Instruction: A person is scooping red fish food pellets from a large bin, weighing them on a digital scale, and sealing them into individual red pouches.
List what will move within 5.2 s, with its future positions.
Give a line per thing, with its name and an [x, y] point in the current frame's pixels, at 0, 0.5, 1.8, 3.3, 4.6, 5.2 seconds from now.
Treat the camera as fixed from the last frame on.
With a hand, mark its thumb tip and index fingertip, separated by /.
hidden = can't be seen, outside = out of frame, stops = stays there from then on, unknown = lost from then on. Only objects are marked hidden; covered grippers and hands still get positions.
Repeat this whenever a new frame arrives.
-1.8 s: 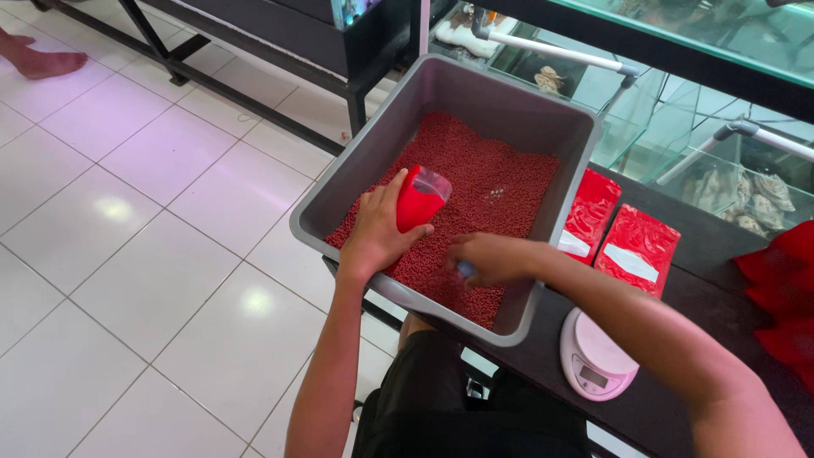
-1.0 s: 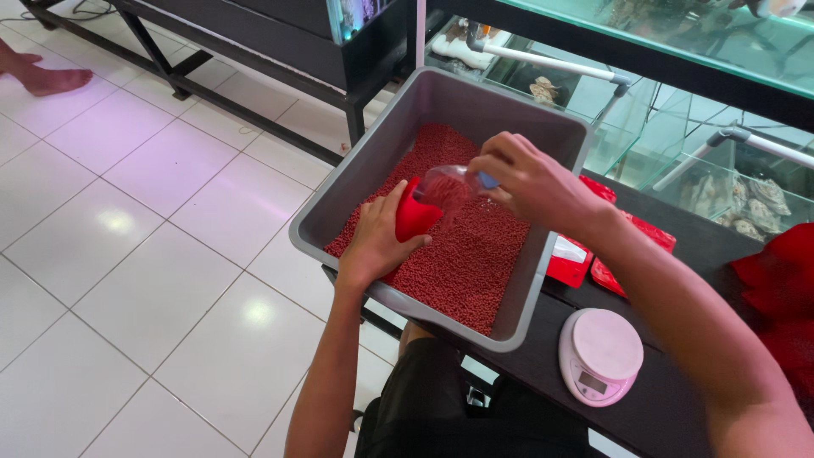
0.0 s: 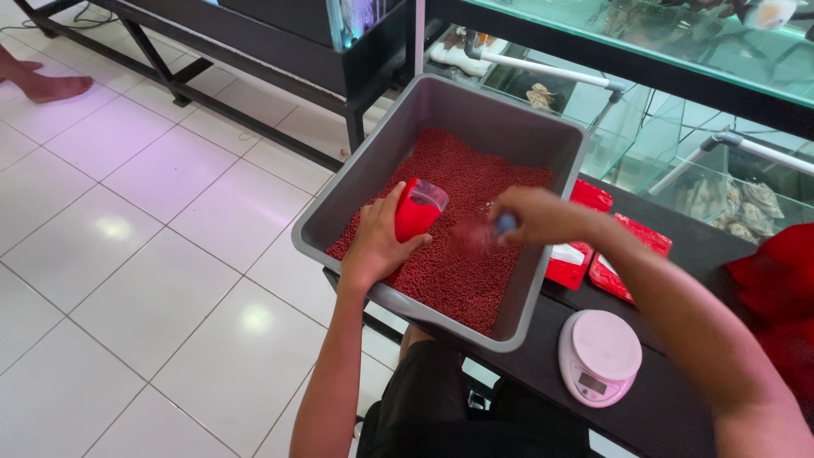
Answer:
red stand-up pouch: [417, 214] [413, 223] [793, 285] outside [735, 340] [735, 340]
clear plastic bottle scoop with blue cap: [483, 233] [445, 193] [570, 303] stops
left hand: [431, 248]/[401, 185] [429, 248]/[398, 183] [652, 267]/[663, 248] [701, 384]/[719, 374] [536, 298]/[545, 289] [540, 304]/[550, 294]
right hand: [501, 197]/[499, 162] [481, 209]/[479, 185] [669, 316]/[668, 301] [721, 425]/[729, 399] [673, 363]/[669, 346] [664, 364]/[660, 349]

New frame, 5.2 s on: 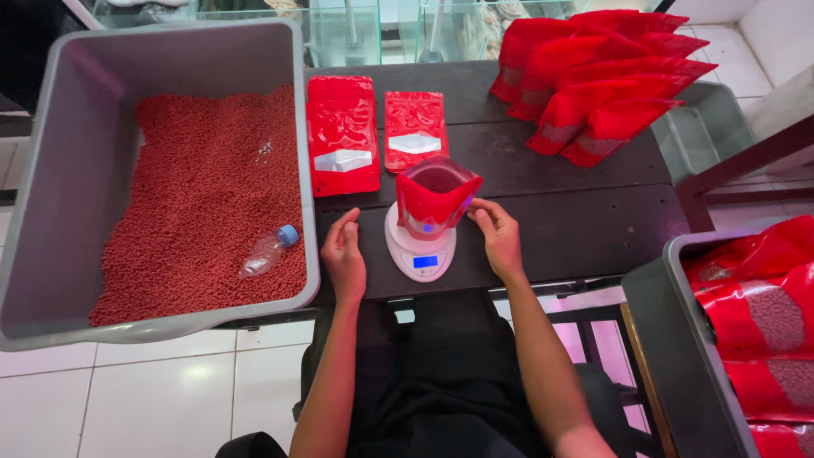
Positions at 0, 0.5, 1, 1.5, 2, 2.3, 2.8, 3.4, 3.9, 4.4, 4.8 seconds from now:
red stand-up pouch: [432, 200] [432, 200] [403, 215] [145, 234] outside outside [35, 245] [104, 244] [103, 251] [67, 243] [84, 242]
clear plastic bottle scoop with blue cap: [267, 252] [267, 252] [267, 252] [267, 252] [267, 252] [188, 299] [167, 268] [148, 207] [153, 164] [235, 289] [204, 197]
left hand: [359, 236]/[364, 221] [394, 241]/[391, 217] [447, 229]/[355, 181] [193, 235]/[82, 204] [140, 252]/[37, 218] [157, 256]/[63, 220] [160, 254]/[71, 215] [198, 264]/[140, 212] [175, 254]/[102, 219] [178, 254]/[106, 220] [188, 261]/[127, 217]
right hand: [480, 225]/[473, 214] [462, 243]/[463, 216] [422, 229]/[425, 219] [274, 221]/[252, 198] [301, 248]/[283, 235] [262, 193]/[234, 175] [288, 263]/[274, 251] [239, 162]/[206, 135] [260, 192]/[255, 189] [289, 227]/[271, 202] [217, 157]/[198, 129]

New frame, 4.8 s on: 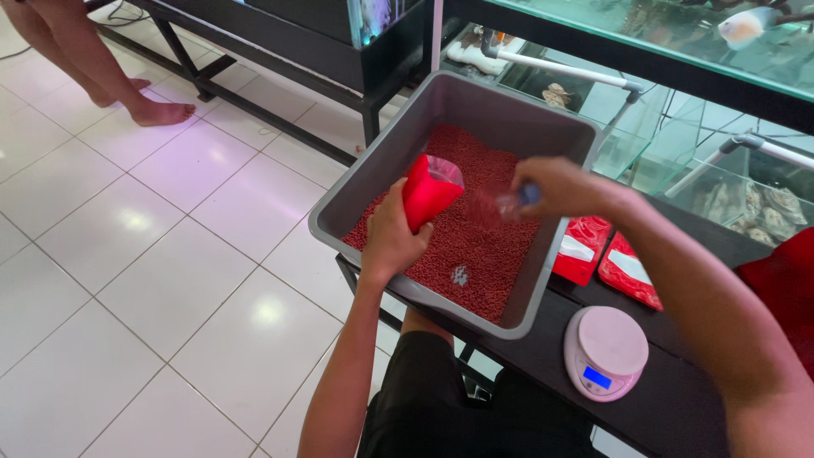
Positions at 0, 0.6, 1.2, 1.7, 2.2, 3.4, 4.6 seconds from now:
red stand-up pouch: [430, 192] [434, 198] [452, 194] [590, 213] [744, 342] [727, 380] [635, 330]
clear plastic bottle scoop with blue cap: [506, 204] [481, 159] [520, 282] stops
left hand: [431, 236]/[415, 184] [436, 231]/[403, 187] [479, 219]/[428, 170] [603, 221]/[606, 196] [694, 333]/[705, 328] [693, 341]/[705, 334] [561, 296]/[567, 277]
right hand: [497, 177]/[502, 151] [487, 250]/[492, 234] [448, 245]/[448, 198] [634, 256]/[621, 251] [715, 380]/[712, 368] [736, 395]/[700, 379] [685, 362]/[684, 344]

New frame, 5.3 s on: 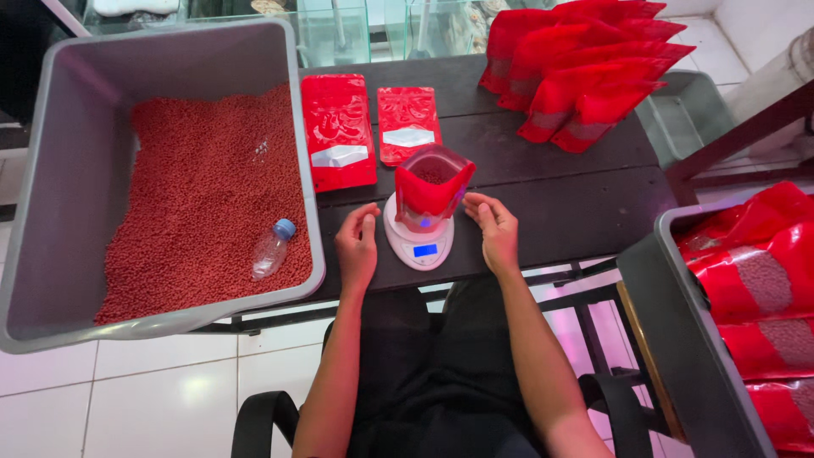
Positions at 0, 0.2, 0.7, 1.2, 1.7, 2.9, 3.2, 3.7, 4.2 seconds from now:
red stand-up pouch: [430, 190] [430, 190] [430, 190] [396, 190] [336, 212] [361, 200] stops
left hand: [366, 220]/[372, 207] [367, 221]/[373, 209] [396, 220]/[395, 198] [372, 214]/[370, 197] [361, 230]/[327, 212] [357, 231]/[333, 211] stops
right hand: [476, 207]/[465, 199] [475, 208]/[464, 201] [448, 223]/[451, 209] [408, 248]/[434, 195] [404, 236]/[434, 177] [400, 220]/[416, 151] stops

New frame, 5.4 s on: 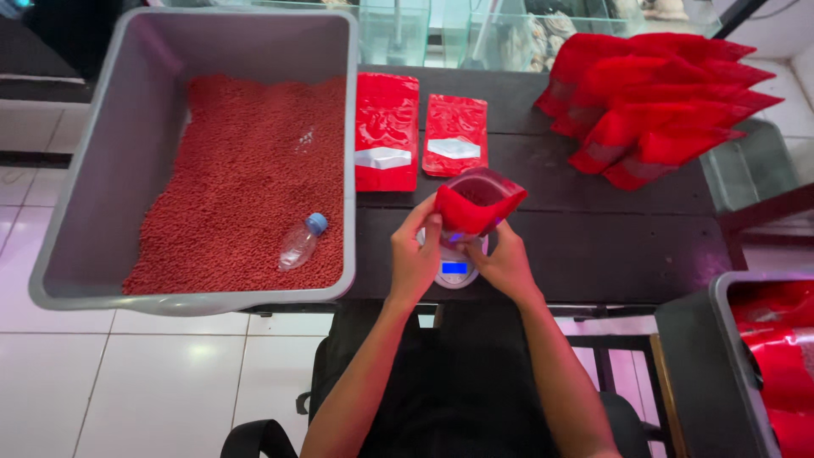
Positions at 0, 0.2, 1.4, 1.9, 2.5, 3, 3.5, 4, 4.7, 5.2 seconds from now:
red stand-up pouch: [473, 207] [469, 204] [445, 201] [372, 196] [370, 201] [377, 201] [396, 199] [442, 193] [458, 200] [458, 200]
left hand: [400, 220]/[404, 190] [375, 224]/[380, 203] [414, 210]/[419, 198] [370, 222]/[346, 198] [374, 227]/[346, 200] [376, 226]/[348, 198] [389, 220]/[361, 192] [422, 210]/[417, 180] [392, 227]/[393, 198] [393, 222]/[396, 202]
right hand: [486, 218]/[485, 186] [501, 220]/[498, 193] [471, 223]/[473, 221] [421, 240]/[456, 180] [416, 227]/[439, 160] [423, 228]/[444, 163] [433, 229]/[462, 172] [446, 245]/[467, 202] [492, 230]/[490, 208] [487, 231]/[486, 211]

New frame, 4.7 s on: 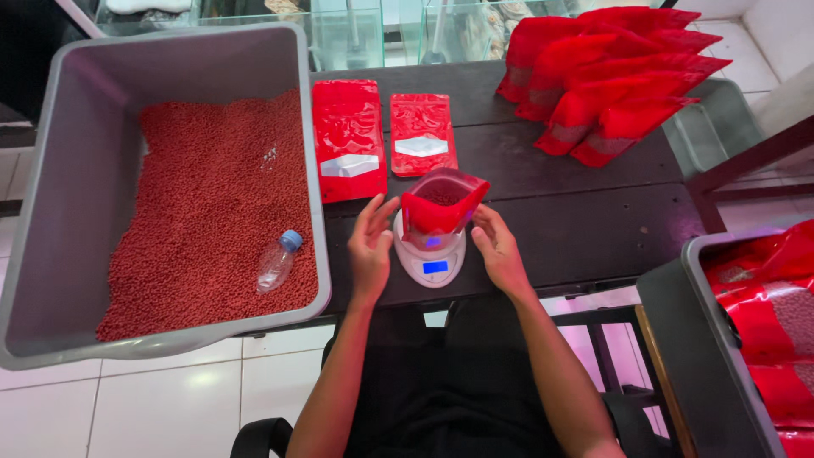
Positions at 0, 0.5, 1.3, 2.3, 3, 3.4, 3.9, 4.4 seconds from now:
red stand-up pouch: [440, 210] [440, 210] [473, 201] [539, 240] stops
left hand: [377, 236]/[376, 208] [378, 232]/[378, 211] [460, 201]/[461, 185] [541, 229]/[543, 202] [549, 220]/[546, 215] [538, 222]/[541, 216] [538, 223]/[541, 206] [528, 217]/[531, 211]
right hand: [476, 231]/[472, 210] [471, 233]/[468, 213] [506, 213]/[504, 205] [544, 233]/[555, 208] [549, 223]/[553, 220] [555, 228]/[558, 224] [556, 237]/[563, 221] [568, 231]/[568, 227]

